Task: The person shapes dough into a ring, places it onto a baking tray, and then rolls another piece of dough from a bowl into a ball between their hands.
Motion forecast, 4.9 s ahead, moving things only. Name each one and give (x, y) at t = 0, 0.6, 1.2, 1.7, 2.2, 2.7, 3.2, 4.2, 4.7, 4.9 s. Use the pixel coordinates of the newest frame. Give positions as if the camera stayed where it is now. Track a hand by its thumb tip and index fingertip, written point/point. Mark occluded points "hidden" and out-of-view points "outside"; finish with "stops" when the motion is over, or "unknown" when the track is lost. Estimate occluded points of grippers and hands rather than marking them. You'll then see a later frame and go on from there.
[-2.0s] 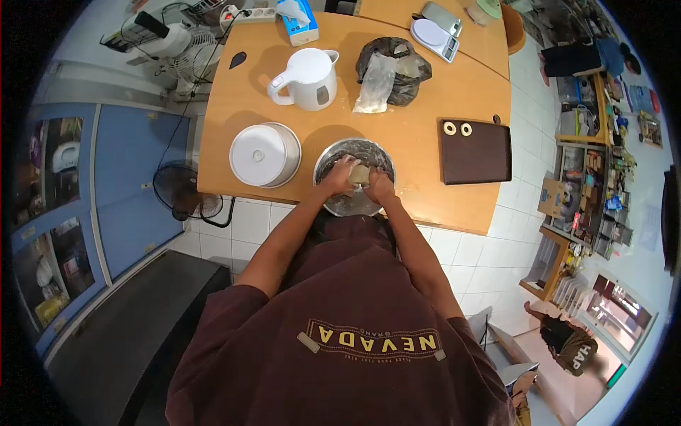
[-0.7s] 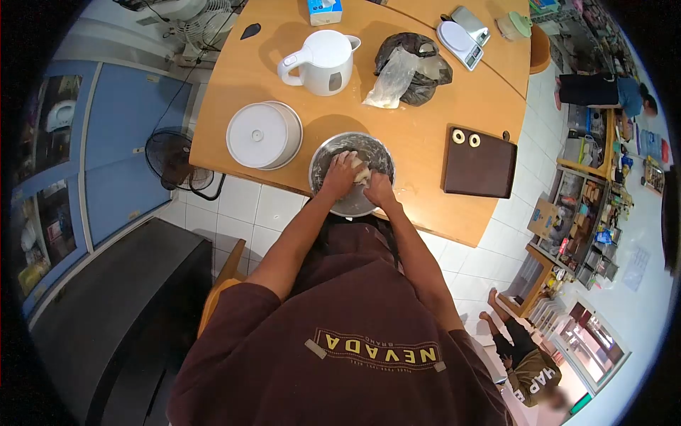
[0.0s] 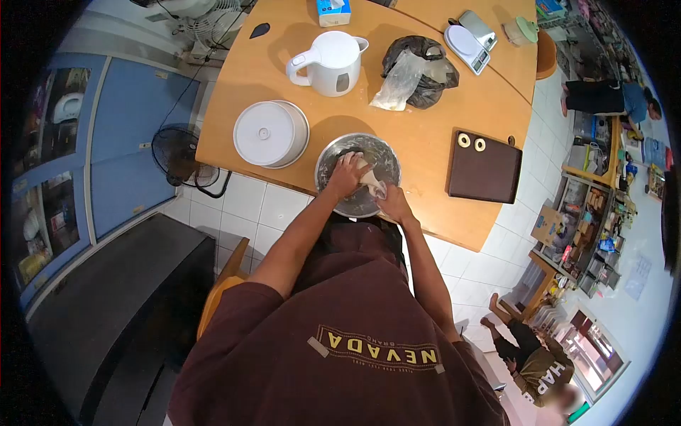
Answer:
small piece of dough: (375, 185) (380, 183) (382, 183) (385, 183) (389, 187) (392, 187) (393, 187) (400, 187) (400, 184) (389, 179)
left hand: (364, 185)/(373, 165) (373, 185)/(379, 170) (375, 187)/(379, 169) (374, 182)/(378, 172) (372, 182)/(378, 170) (378, 186)/(380, 169) (379, 189)/(384, 180) (372, 196)/(383, 177) (371, 187)/(379, 164) (364, 151)/(380, 148)
right hand: (373, 197)/(379, 187) (375, 191)/(379, 179) (381, 188)/(383, 173) (386, 190)/(385, 178) (388, 189)/(391, 180) (390, 187)/(396, 180) (389, 189)/(395, 182) (397, 186)/(403, 180) (399, 187)/(403, 179) (396, 183)/(400, 172)

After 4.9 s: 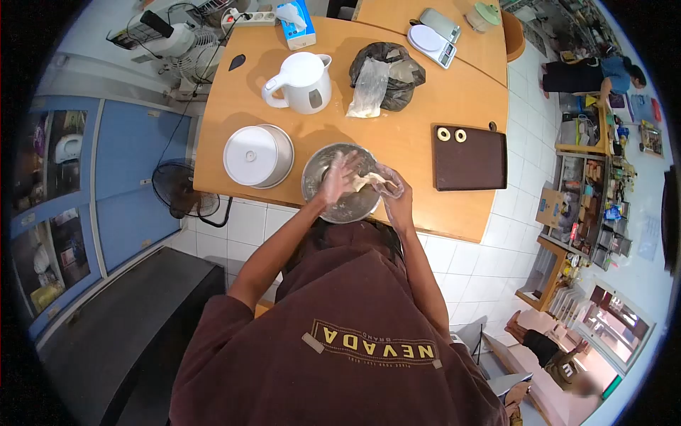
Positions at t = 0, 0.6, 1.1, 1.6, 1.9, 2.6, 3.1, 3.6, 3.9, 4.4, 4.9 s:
small piece of dough: (369, 180) (333, 188) (359, 199) (403, 218) (430, 234) (487, 271) (482, 268) (477, 264) (493, 265) (487, 262) (467, 252)
left hand: (342, 158)/(359, 153) (296, 128)/(339, 118) (313, 141)/(354, 115) (331, 168)/(389, 100) (414, 237)/(444, 138) (455, 291)/(490, 169) (470, 267)/(470, 181) (443, 260)/(459, 135) (469, 295)/(491, 163) (463, 258)/(488, 156) (423, 227)/(457, 135)
right hand: (374, 181)/(377, 171) (325, 192)/(317, 170) (337, 184)/(347, 115) (438, 218)/(430, 132) (487, 257)/(499, 157) unknown

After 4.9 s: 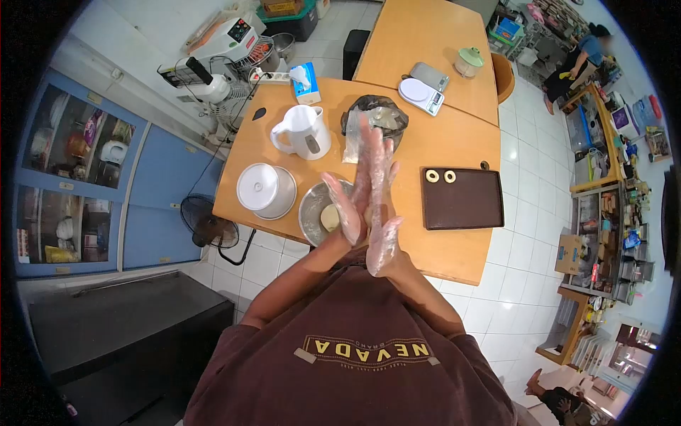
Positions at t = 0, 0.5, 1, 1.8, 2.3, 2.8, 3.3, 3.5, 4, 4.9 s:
small piece of dough: (368, 215) hidden hidden (373, 225) (379, 221) (370, 217) (366, 215) (365, 214) (366, 218) (369, 231)
left hand: (311, 181)/(365, 133) (299, 183)/(360, 140) (300, 194)/(351, 133) (307, 207)/(359, 135) (319, 202)/(374, 145) (318, 195)/(367, 132) (319, 197)/(358, 133) (297, 195)/(356, 130) (306, 208)/(351, 125) (323, 225)/(359, 152)
right hand: (390, 224)/(378, 147) (392, 238)/(372, 148) (391, 232)/(372, 151) (398, 211)/(385, 137) (407, 206)/(386, 131) (399, 208)/(376, 136) (396, 215)/(371, 135) (393, 202)/(377, 134) (395, 203)/(380, 135) (404, 235)/(381, 143)

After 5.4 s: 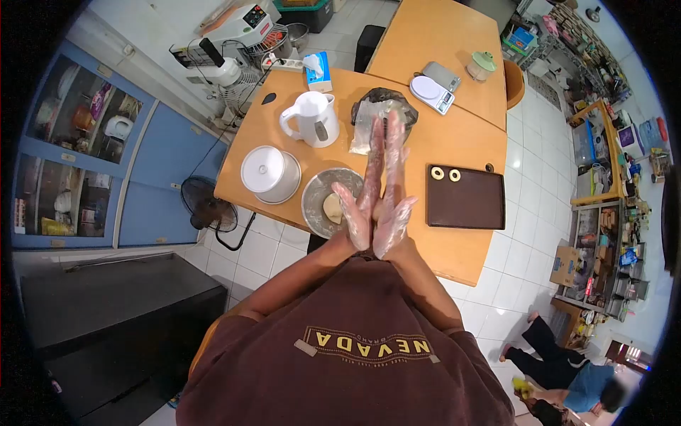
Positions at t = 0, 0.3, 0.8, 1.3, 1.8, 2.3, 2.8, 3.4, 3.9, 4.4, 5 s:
small piece of dough: (378, 211) (368, 205) (368, 209) (381, 207) (393, 211) (371, 206) (389, 207) (383, 205) (378, 207) (382, 212) (382, 218)
left hand: (337, 192)/(376, 127) (291, 169)/(359, 110) (311, 181)/(360, 109) (326, 190)/(382, 134) (355, 202)/(400, 156) (320, 164)/(371, 116) (344, 185)/(393, 135) (332, 172)/(386, 128) (327, 181)/(379, 126) (337, 189)/(386, 133) (332, 216)/(380, 124)
right hand: (416, 213)/(395, 121) (393, 203)/(380, 133) unknown

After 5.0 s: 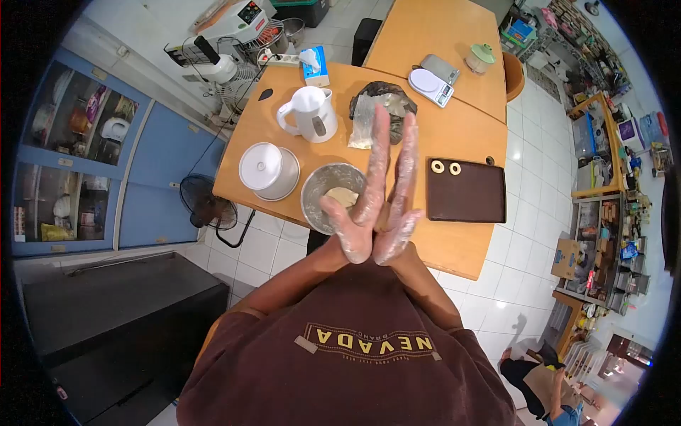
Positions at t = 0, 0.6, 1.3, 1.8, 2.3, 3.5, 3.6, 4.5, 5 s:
small piece of dough: (382, 218) hidden hidden (375, 204) (366, 202) (382, 205) (373, 202) stops
left hand: (330, 219)/(379, 120) (335, 201)/(379, 111) (339, 206)/(385, 125) (322, 162)/(373, 113) (313, 150)/(360, 112) (324, 172)/(385, 118) (305, 157)/(369, 111) (317, 159)/(376, 107) (326, 166)/(382, 112)
right hand: (406, 227)/(407, 123) (376, 229)/(405, 122) (430, 194)/(413, 119) (401, 204)/(391, 126) (388, 202)/(372, 136) (417, 189)/(396, 118) (396, 201)/(379, 134) (404, 202)/(391, 132) (412, 214)/(401, 128)

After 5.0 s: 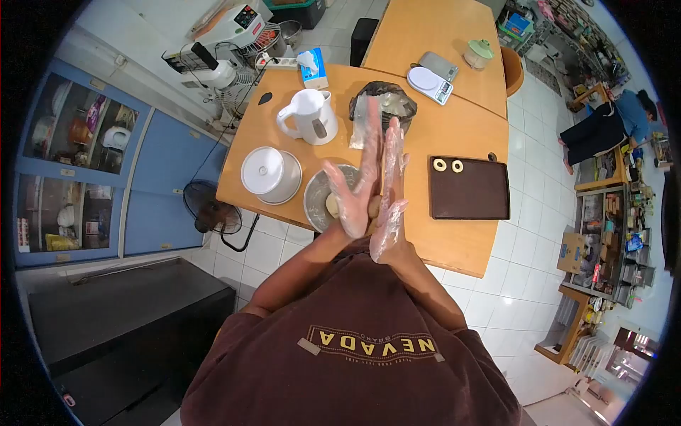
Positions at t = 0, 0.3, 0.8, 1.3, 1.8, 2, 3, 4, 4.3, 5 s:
small piece of dough: (373, 207) (385, 205) (377, 204) (379, 214) (381, 223) (362, 215) (265, 179) (258, 182) (256, 183) hidden
left hand: (323, 171)/(379, 113) (321, 193)/(382, 114) (309, 167)/(370, 105) (311, 186)/(374, 113) (308, 194)/(373, 123) unknown
right hand: (411, 217)/(399, 129) (428, 190)/(414, 117) (407, 200)/(393, 126) (422, 203)/(404, 124) (410, 230)/(397, 144) (420, 237)/(405, 136) (276, 163)/(301, 95) (254, 168)/(288, 95) (243, 170)/(275, 107) (275, 178)/(292, 98)

